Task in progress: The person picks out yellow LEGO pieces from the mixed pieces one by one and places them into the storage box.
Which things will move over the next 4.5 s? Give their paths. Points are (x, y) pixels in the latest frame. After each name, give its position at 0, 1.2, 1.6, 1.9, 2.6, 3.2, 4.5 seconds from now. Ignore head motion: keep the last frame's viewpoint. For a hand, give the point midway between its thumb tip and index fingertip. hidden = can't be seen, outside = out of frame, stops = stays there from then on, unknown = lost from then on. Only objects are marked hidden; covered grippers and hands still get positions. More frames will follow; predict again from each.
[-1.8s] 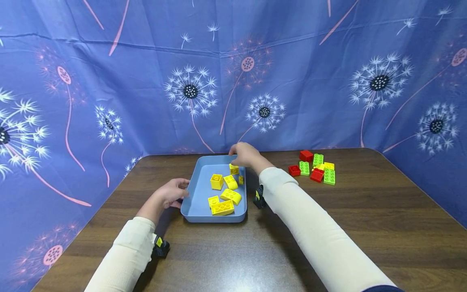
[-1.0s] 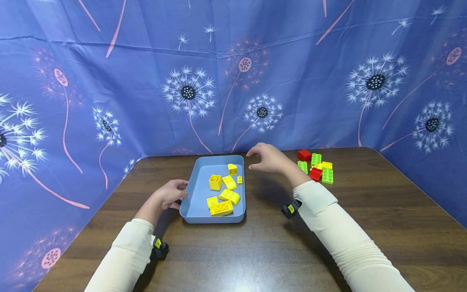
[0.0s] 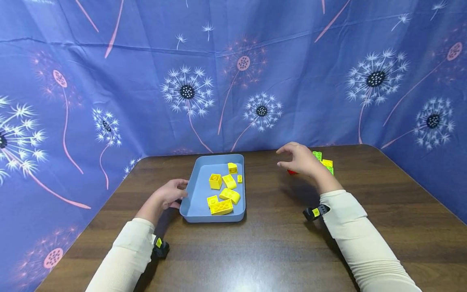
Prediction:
yellow sloped LEGO brick: (317, 165) (317, 165) (310, 168) (309, 169) (309, 168) (311, 161) (286, 154)
right hand: (283, 159) (323, 163) (318, 168) (316, 169) (319, 167) (318, 158) (293, 150)

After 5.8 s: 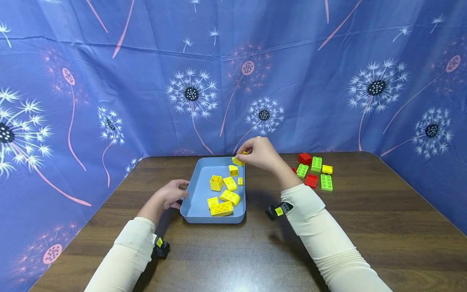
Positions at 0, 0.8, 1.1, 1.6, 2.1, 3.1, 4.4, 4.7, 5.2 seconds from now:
yellow sloped LEGO brick: (239, 160) (207, 171) (197, 180) (197, 194) (200, 197) stops
right hand: (241, 157) (207, 171) (198, 179) (197, 194) (201, 196) (210, 185) (259, 176) (276, 174) (300, 172)

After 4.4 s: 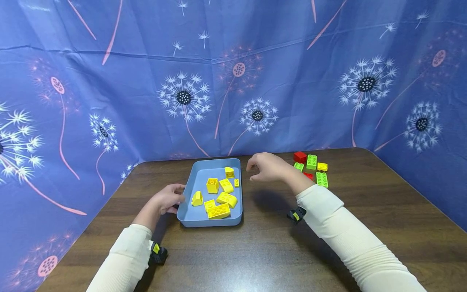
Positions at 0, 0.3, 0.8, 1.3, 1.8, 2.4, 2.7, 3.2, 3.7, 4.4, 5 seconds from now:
small yellow LEGO brick: (323, 166) (323, 166) (323, 166) (323, 166) (323, 166) (322, 166) (322, 166) (321, 167) (324, 162) (320, 160) (302, 161)
right hand: (254, 176) (271, 174) (294, 170) (314, 166) (328, 162) (329, 165) (327, 166) (326, 168) (328, 164) (322, 163) (304, 164)

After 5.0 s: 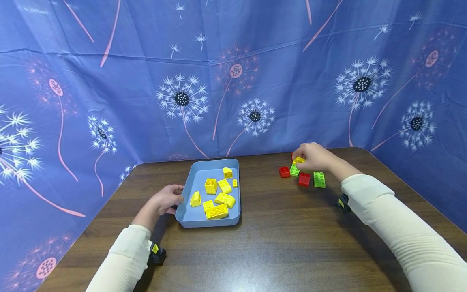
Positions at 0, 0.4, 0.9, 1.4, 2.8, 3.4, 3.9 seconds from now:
small yellow LEGO brick: (298, 161) (281, 160) (264, 164) (245, 173) (220, 174) (218, 177) (215, 176)
right hand: (301, 164) (284, 163) (266, 168) (247, 176) (221, 176) stops

